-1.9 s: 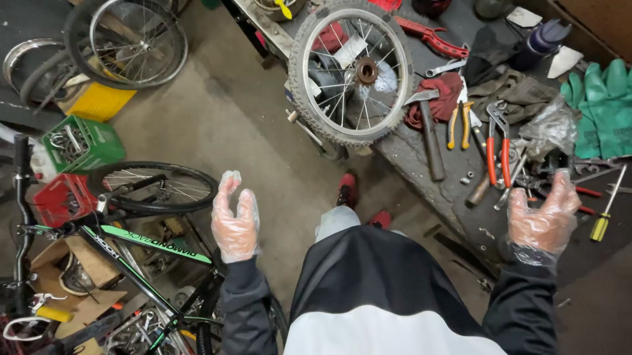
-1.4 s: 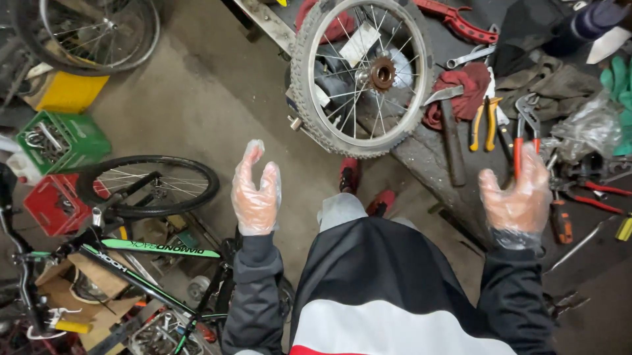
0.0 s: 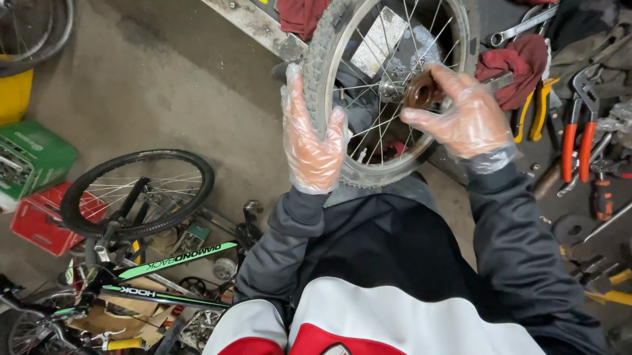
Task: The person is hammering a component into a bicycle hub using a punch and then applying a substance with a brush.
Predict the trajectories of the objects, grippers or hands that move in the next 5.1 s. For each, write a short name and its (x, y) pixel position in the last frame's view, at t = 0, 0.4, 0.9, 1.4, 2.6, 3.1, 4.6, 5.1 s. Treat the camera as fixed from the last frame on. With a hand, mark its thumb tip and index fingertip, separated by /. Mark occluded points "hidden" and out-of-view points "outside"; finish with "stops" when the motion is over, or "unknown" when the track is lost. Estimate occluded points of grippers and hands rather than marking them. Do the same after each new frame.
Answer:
small bicycle wheel with grey knobby tire: (390, 87) (390, 89) (389, 89) (448, 94) (442, 74) (440, 77) (436, 83) (435, 82)
hammer with dark wooden handle: (497, 89) (497, 89) (485, 118) (535, 106) (528, 105) (500, 104) (528, 111) (509, 99)
left hand: (336, 108)/(296, 79) (341, 116)/(289, 81) (333, 126)/(300, 112) (434, 171)/(405, 149) (438, 128)/(394, 95) (433, 130)/(392, 98) (429, 134)/(386, 108) (427, 132)/(387, 106)
right hand: (402, 118)/(430, 59) (484, 138)/(510, 133) (493, 151)/(515, 133) (543, 161)/(552, 144) (534, 173)/(569, 142) (513, 170)/(539, 133) (539, 193)/(568, 169) (528, 172)/(556, 138)

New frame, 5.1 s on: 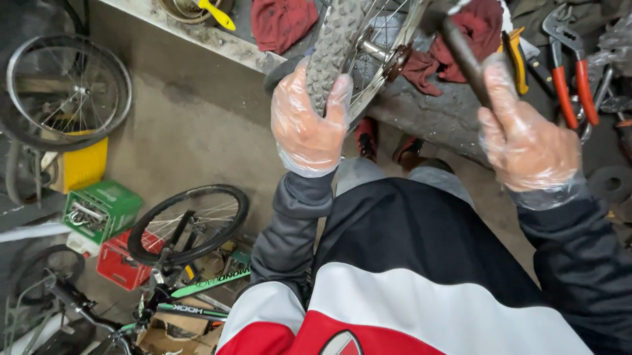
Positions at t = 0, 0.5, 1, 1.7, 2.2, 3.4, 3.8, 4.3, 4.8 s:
small bicycle wheel with grey knobby tire: (362, 44) (360, 45) (359, 49) (360, 44) (355, 50) stops
hammer with dark wooden handle: (461, 51) (449, 56) (451, 58) (449, 57) (452, 61) (484, 65) (475, 63) (480, 65) (434, 84)
left hand: (345, 79)/(304, 64) (347, 81)/(306, 66) (345, 82)/(305, 67) (342, 79)/(302, 66) (341, 84)/(300, 71) (339, 82)/(299, 70) (340, 83)/(299, 73) (338, 83)/(296, 75) (347, 80)/(305, 70)
right hand: (487, 110)/(496, 67) (476, 115)/(481, 72) (480, 113)/(482, 72) (475, 112)/(481, 70) (477, 114)/(482, 73) (498, 94)/(500, 51) (491, 105)/(490, 59) (499, 105)/(500, 55) (473, 141)/(467, 95)

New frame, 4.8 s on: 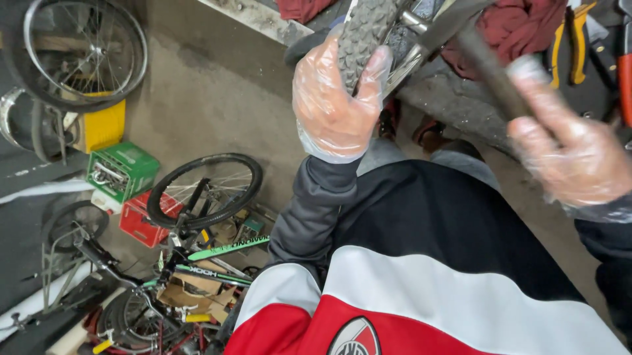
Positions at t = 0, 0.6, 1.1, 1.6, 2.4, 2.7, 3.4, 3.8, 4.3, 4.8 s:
small bicycle wheel with grey knobby tire: (395, 20) (385, 32) (393, 21) (399, 15) (393, 26) (392, 28) (392, 30) (395, 24) (393, 27) (393, 30)
hammer with dark wooden handle: (484, 59) (498, 68) (551, 61) (543, 51) (516, 42) (519, 44) (514, 48) (542, 48) (511, 43) (519, 43)
right hand: (520, 130)/(522, 76) (545, 161)/(530, 137) (545, 140)/(574, 85) (516, 94)/(554, 74) (541, 86)/(542, 47) (544, 88)/(572, 46) (545, 97)/(539, 42) (530, 87)/(550, 77) (517, 99)/(543, 55) (526, 91)/(545, 51)

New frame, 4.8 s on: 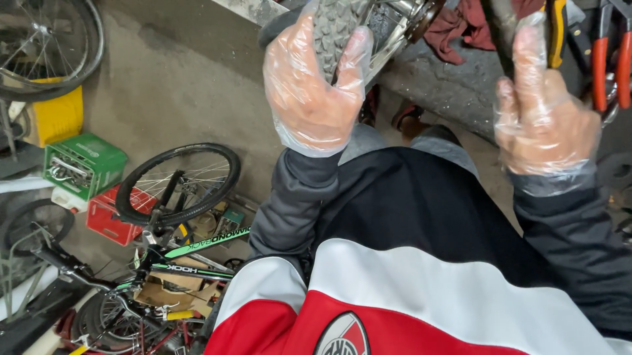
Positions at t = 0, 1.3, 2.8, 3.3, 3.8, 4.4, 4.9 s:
small bicycle wheel with grey knobby tire: (375, 12) (376, 12) (375, 1) (372, 7) outside (393, 1) (393, 10)
hammer with dark wooden handle: (502, 28) (504, 30) (493, 27) (554, 36) (521, 29) (508, 23) (503, 24)
left hand: (364, 35)/(310, 19) (361, 36)/(308, 21) (358, 34)/(305, 18) (355, 29)/(299, 13) (367, 23)/(311, 6) (380, 25)/(325, 0) (381, 28)/(326, 3)
right hand: (507, 78)/(529, 37) (506, 87)/(529, 42) (504, 84)/(518, 36) (545, 87)/(606, 27) (499, 74)/(538, 60) (519, 72)/(547, 10) (504, 81)/(532, 21)

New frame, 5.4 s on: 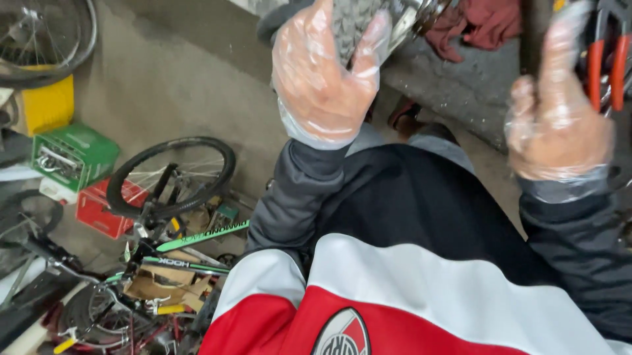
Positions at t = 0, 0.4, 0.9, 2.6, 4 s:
small bicycle wheel with grey knobby tire: (387, 10) (392, 8) (394, 3) outside outside
hammer with dark wooden handle: (534, 30) (546, 31) (507, 30) (523, 24) (528, 28)
right hand: (535, 75)/(567, 21) (524, 87)/(574, 29) (513, 88)/(540, 37) (515, 75)/(553, 18) (520, 73)/(557, 16)

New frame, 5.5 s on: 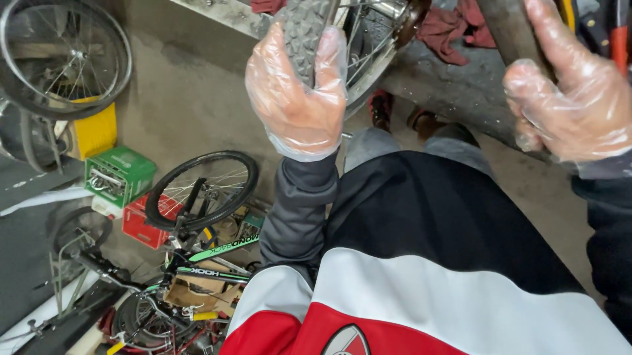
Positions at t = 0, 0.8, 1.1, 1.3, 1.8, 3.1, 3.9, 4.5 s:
small bicycle wheel with grey knobby tire: (351, 16) (347, 34) (345, 38) (347, 37) (346, 29) (351, 10) (354, 5) (352, 4)
hammer with dark wooden handle: (512, 30) (494, 41) (492, 46) (492, 46) (505, 42) (477, 17) (492, 14) (477, 12)
left hand: (334, 35)/(280, 27) (322, 45)/(269, 39) (322, 47)/(268, 38) (323, 46)/(269, 39) (322, 40)/(268, 36) (328, 43)/(274, 34) (329, 41)/(276, 32) (336, 40)/(280, 31)
right hand: (512, 73)/outside (508, 67)/(512, 22) (505, 71)/(503, 22) (510, 72)/(514, 19) (503, 66)/(517, 7) (506, 69)/(511, 14) (521, 67)/(524, 20) (505, 68)/(517, 9)

